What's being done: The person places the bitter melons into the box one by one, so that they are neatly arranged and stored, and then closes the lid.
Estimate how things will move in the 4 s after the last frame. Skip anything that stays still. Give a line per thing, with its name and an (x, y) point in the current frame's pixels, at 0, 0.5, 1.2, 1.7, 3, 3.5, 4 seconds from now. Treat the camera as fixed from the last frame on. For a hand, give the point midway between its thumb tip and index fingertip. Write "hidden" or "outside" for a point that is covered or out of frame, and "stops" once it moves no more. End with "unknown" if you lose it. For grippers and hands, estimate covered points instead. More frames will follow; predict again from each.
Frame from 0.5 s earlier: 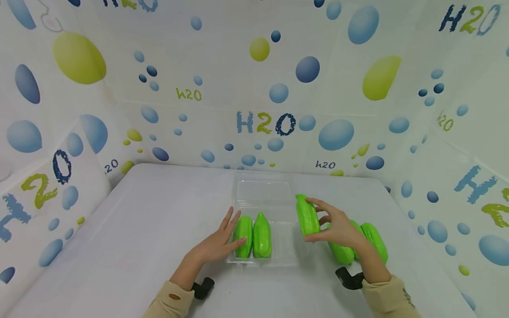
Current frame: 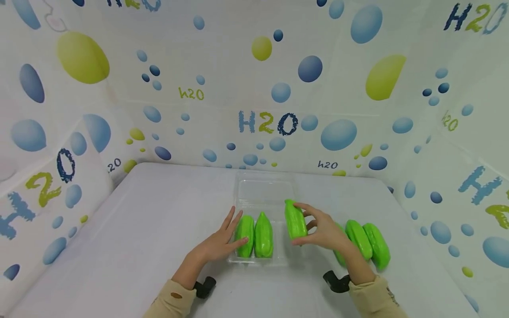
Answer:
green bitter melon: (296, 222) (286, 230) (282, 235) stops
right hand: (286, 222) (275, 230) (272, 235) (270, 237) (287, 222) (314, 216) (333, 217)

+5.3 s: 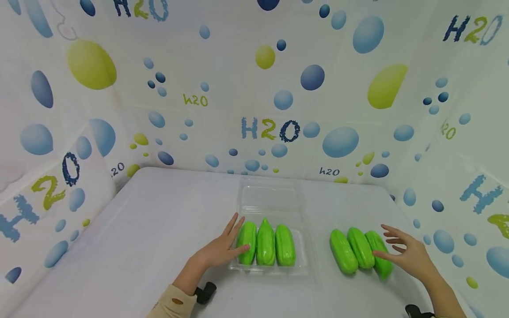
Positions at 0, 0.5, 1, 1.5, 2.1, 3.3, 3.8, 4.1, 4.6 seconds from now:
green bitter melon: (380, 254) (380, 254) (380, 254) (380, 254) (377, 254) (376, 240) (356, 226) (350, 224) (343, 221)
right hand: (371, 238) (371, 240) (369, 244) (367, 246) (368, 248) (368, 234) (350, 223) (343, 221) (336, 217)

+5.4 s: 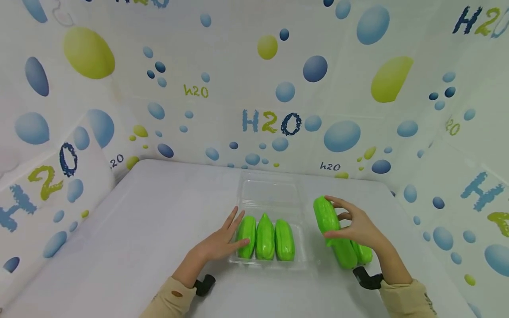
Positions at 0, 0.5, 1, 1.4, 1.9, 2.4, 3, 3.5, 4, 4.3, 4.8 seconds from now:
green bitter melon: (327, 219) (312, 223) (313, 220) (308, 224) (304, 229) stops
green bitter melon: (363, 253) (363, 253) (363, 253) (363, 253) (363, 253) (363, 253) (363, 253) (363, 253) (363, 253) (365, 234) (366, 234)
right hand: (318, 215) (304, 219) (300, 221) (294, 226) (288, 231) (297, 224) (333, 222) (346, 229) (347, 230) (349, 232) (351, 236)

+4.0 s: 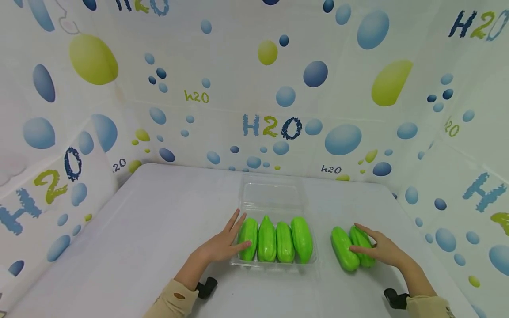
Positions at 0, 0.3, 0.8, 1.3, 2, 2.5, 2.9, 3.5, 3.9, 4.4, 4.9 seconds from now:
green bitter melon: (362, 246) (362, 245) (362, 246) (364, 243) (359, 235) (348, 229) (335, 226) (315, 223) (301, 223) (286, 224) (269, 229)
right hand: (347, 236) (349, 238) (352, 242) (354, 238) (350, 230) (338, 224) (326, 220) (304, 218) (290, 217) (275, 219) (258, 223)

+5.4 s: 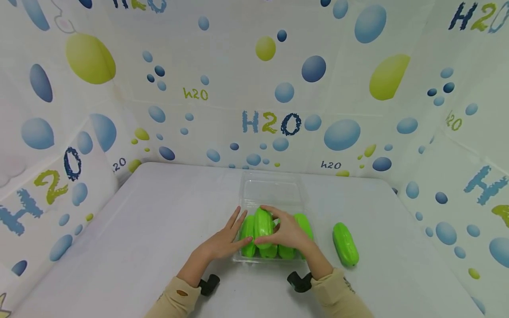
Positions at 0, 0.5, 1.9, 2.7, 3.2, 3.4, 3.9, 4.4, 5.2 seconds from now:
green bitter melon: (345, 244) (345, 244) (345, 244) (345, 244) (345, 244) (345, 244) (346, 245) (348, 242) (339, 230)
right hand: (251, 223) (248, 223) (332, 206) (347, 214) (341, 229) (339, 234) (337, 241) (339, 237) (331, 228)

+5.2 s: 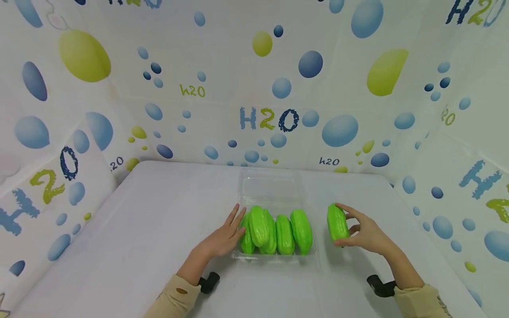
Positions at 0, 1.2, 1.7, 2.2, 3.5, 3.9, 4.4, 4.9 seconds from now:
green bitter melon: (337, 224) (323, 219) (312, 218) (296, 218) (280, 223) (277, 225) stops
right hand: (329, 223) (315, 218) (303, 217) (287, 216) (270, 221) (266, 223) stops

